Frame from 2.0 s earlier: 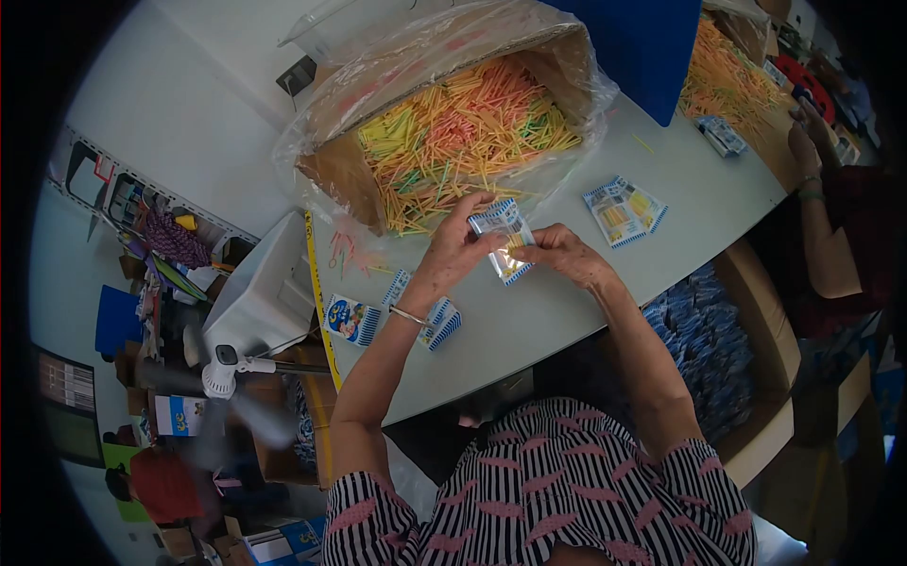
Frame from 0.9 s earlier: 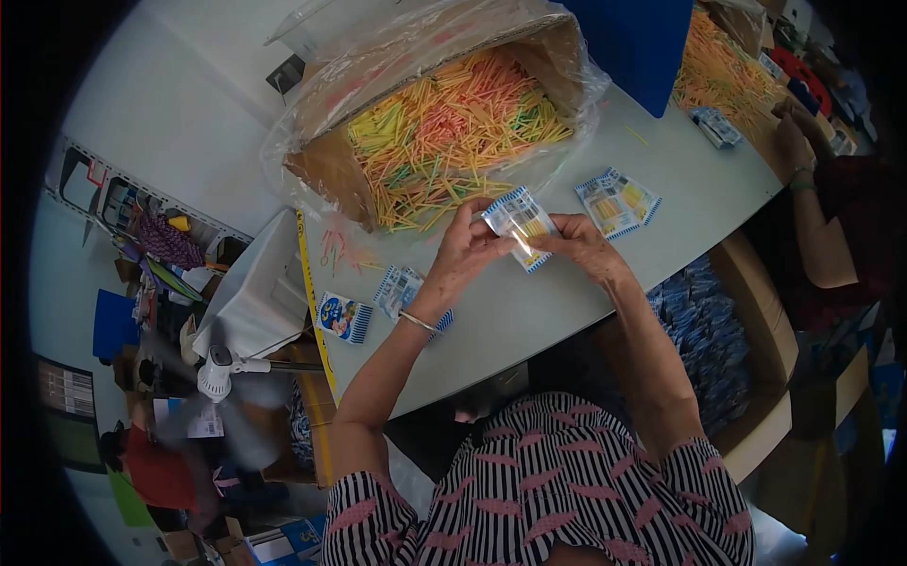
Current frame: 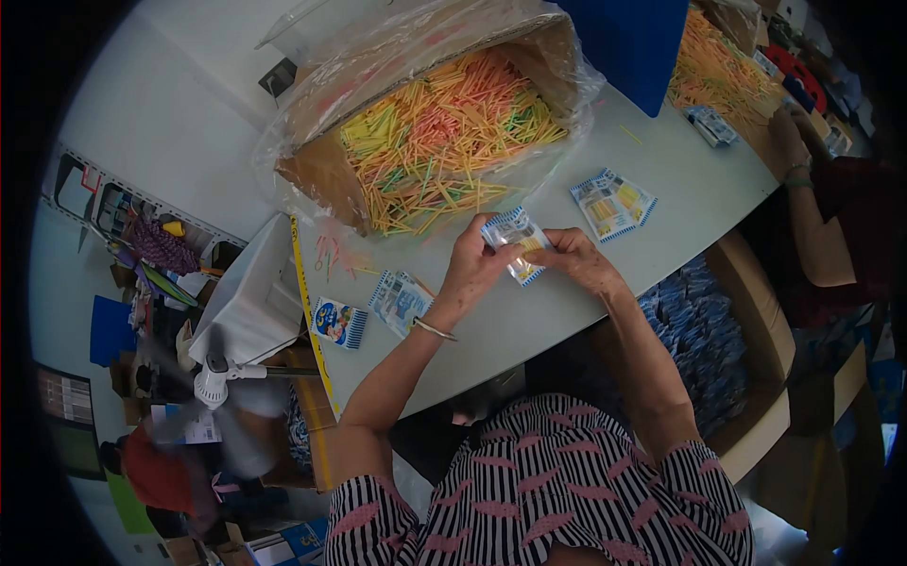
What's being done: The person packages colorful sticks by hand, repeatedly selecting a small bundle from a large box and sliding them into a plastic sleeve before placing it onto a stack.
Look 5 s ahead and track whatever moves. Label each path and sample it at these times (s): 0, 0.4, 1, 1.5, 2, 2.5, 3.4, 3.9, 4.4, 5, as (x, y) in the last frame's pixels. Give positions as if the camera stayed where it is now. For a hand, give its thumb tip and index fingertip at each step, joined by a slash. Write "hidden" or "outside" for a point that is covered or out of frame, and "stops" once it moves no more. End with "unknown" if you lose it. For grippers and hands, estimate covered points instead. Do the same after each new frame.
blue and white plastic sleeve: (517, 246) (589, 213) (599, 209) stops
blue and white plastic sleeve: (401, 303) (401, 303) (394, 315) (384, 290) (449, 275) (480, 236) (484, 233) stops
left hand: (520, 250)/(507, 219) (492, 254)/(482, 224) (378, 273)/(375, 253) (388, 288)/(389, 276) (443, 261)/(442, 255) (419, 195)/(413, 185) (434, 205)/(421, 182) (424, 198)/(419, 181) (413, 191)/(412, 176) (383, 161)/(378, 154)
right hand: (530, 259)/(518, 251) (595, 230)/(599, 217) (410, 313)/(419, 295) (429, 291)/(438, 281) (474, 273)/(475, 268) (501, 245)/(502, 243) stops

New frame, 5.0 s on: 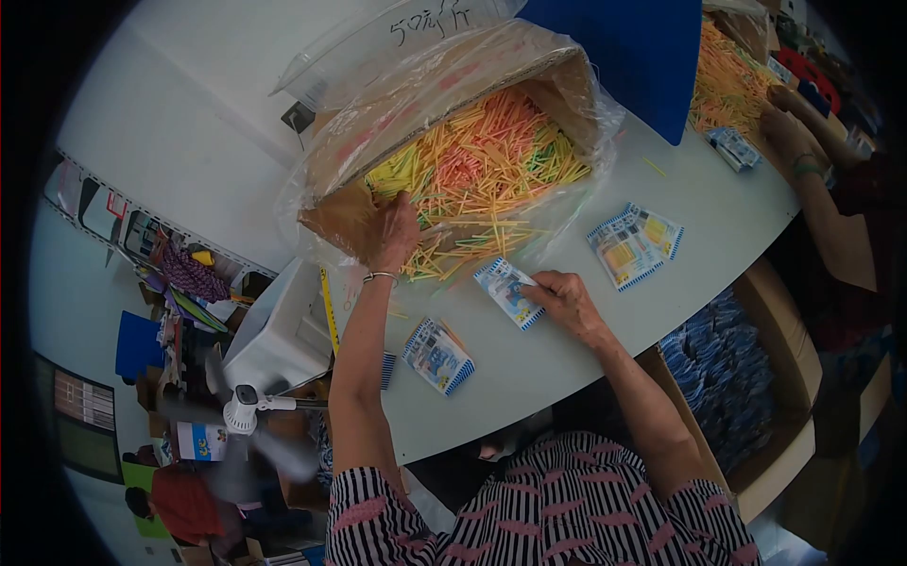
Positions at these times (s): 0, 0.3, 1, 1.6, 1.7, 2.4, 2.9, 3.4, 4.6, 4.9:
left hand: (407, 205)/(402, 197) (410, 247)/(408, 237) (424, 266)/(419, 234) (434, 249)/(429, 233) (435, 240)/(425, 231) (424, 261)/(418, 228) (415, 234)/(415, 223) (407, 218)/(404, 209) (473, 224)/(493, 229) (472, 235)/(493, 242)

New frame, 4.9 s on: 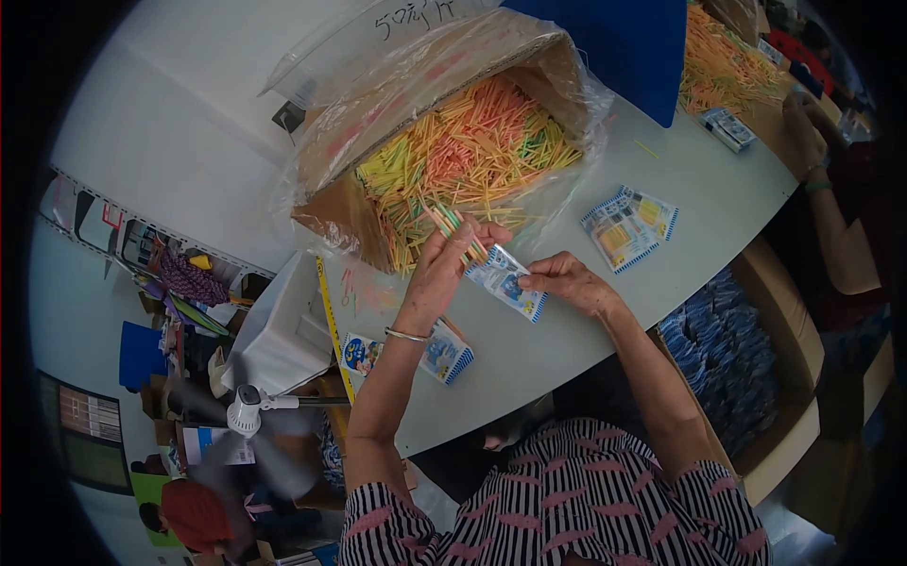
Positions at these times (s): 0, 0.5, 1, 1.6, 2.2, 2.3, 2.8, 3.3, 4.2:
blue and white plastic sleeve: (507, 282) (510, 278) (504, 272) (508, 262) (513, 273) (512, 274) (579, 250) (557, 258) (541, 292)
bundle of colorful sticks: (456, 233) (462, 237) (501, 279) (512, 268) (516, 283) (515, 284) (580, 259) (558, 265) (543, 302)
left hand: (465, 222)/(486, 228) (480, 235)/(501, 237) (499, 261)/(495, 232) (509, 261)/(501, 227) (512, 266)/(506, 231) (515, 263)/(508, 230) (477, 229)/(474, 218) (482, 223)/(480, 211) (523, 262)/(529, 258)
right hand: (520, 283)/(513, 287) (524, 281)/(513, 282) (524, 276)/(511, 272) (518, 284)/(509, 277) (517, 288)/(511, 284) (516, 290)/(512, 288) (573, 262)/(570, 265) (563, 267)/(558, 276) (541, 302)/(546, 310)

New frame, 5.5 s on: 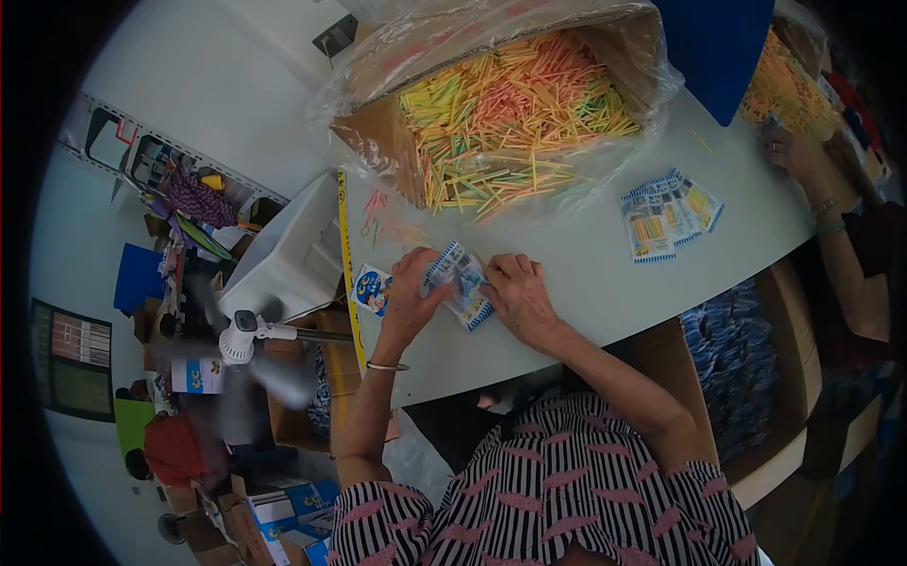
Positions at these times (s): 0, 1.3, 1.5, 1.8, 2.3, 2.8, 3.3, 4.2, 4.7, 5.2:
blue and white plastic sleeve: (461, 284) (552, 252) (549, 251) (530, 236) (532, 237) (538, 256) (540, 270) (542, 285) (561, 196) (543, 211)
left hand: (454, 291)/(440, 256) (507, 191)/(501, 168) (510, 189)/(503, 164) (493, 190)/(488, 163) (515, 207)/(518, 171) (525, 209)/(537, 173) (546, 208)/(547, 173) (539, 175)/(545, 158) (473, 121)/(480, 122) (468, 115)/(473, 111)
right hand: (486, 294)/(484, 271) (559, 260)/(562, 259) (552, 247)/(552, 244) (544, 240)/(541, 237) (555, 250)/(544, 236) (558, 273)/(546, 257) (557, 286)/(544, 270) (553, 291)/(543, 277) (556, 212)/(554, 222) (546, 225)/(541, 232)

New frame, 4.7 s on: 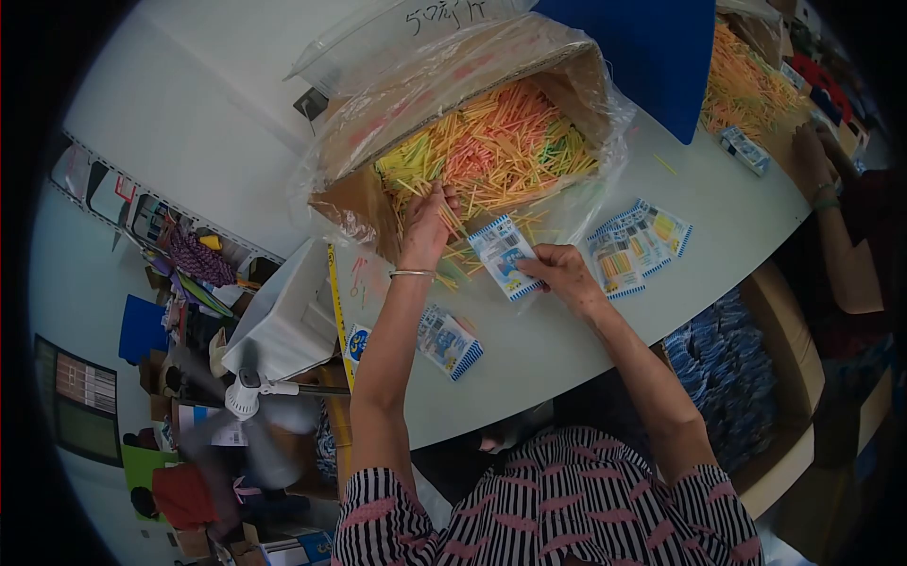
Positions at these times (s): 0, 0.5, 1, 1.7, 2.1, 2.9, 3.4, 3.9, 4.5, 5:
blue and white plastic sleeve: (506, 256) (500, 271) (496, 278) (497, 275) (498, 274) (499, 280) (496, 266) (494, 269) (501, 250) (504, 253)
bundle of colorful sticks: (442, 212) (436, 217) (455, 234) (444, 226) (444, 230) (445, 233) (451, 225) (463, 237) (500, 254) (505, 260)
left hand: (438, 184)/(445, 183) (429, 182)/(433, 177) (448, 204)/(454, 200) (437, 204)/(444, 202) (432, 206)/(440, 200) (437, 212)/(448, 211) (448, 207)/(468, 211) (459, 214)/(477, 214) (462, 213)/(483, 209) (470, 222)/(482, 217)
right hand: (518, 264)/(518, 273) (512, 277)/(509, 283) (510, 284)/(503, 286) (511, 284)/(507, 289) (513, 284)/(508, 290) (513, 287)/(507, 291) (511, 273)/(505, 274) (509, 269)/(501, 272) (517, 254)/(508, 255) (524, 247)/(511, 245)

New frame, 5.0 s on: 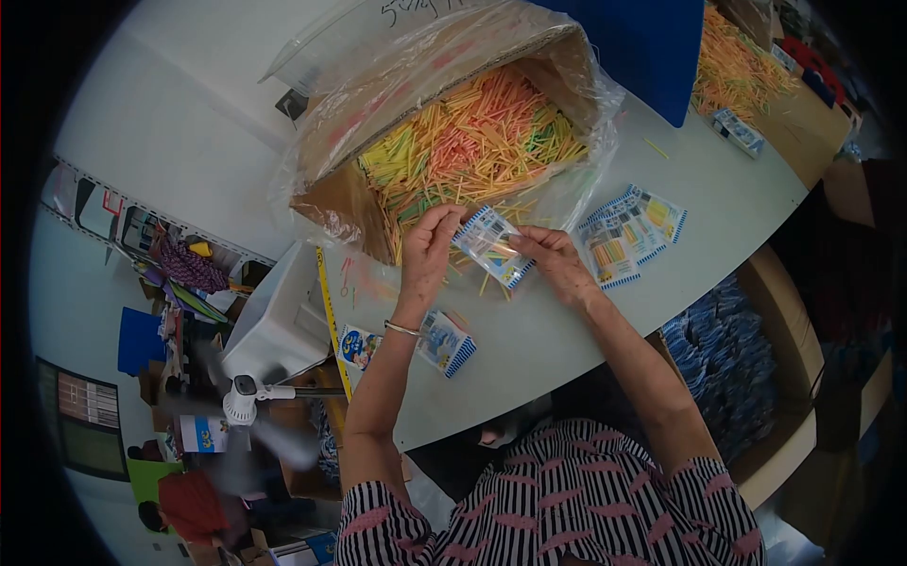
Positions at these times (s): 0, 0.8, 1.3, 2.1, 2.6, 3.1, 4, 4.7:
blue and white plastic sleeve: (493, 246) (511, 260) (534, 256) (535, 259) (537, 255) (521, 260) (515, 272) (497, 257)
bundle of colorful sticks: (495, 253) (513, 268) (536, 264) (537, 266) (538, 262) (524, 263) (519, 278) (500, 268)
small bunch of yellow sticks: hidden hidden hidden hidden (474, 234) (461, 228) (504, 258) hidden
left hand: (456, 216)/(469, 210) (488, 231)/(491, 223) (508, 278)/(487, 255) (486, 267)/(484, 249) (469, 246)/(471, 223) (462, 224)/(457, 203) (490, 248)/(495, 237) (498, 255)/(494, 229)
right hand: (514, 239)/(501, 237) (512, 262)/(501, 256) (538, 252)/(532, 261) (539, 263)/(530, 260) (538, 257)/(529, 259) (522, 272)/(510, 264) (515, 285)/(504, 269) (514, 267)/(509, 265)

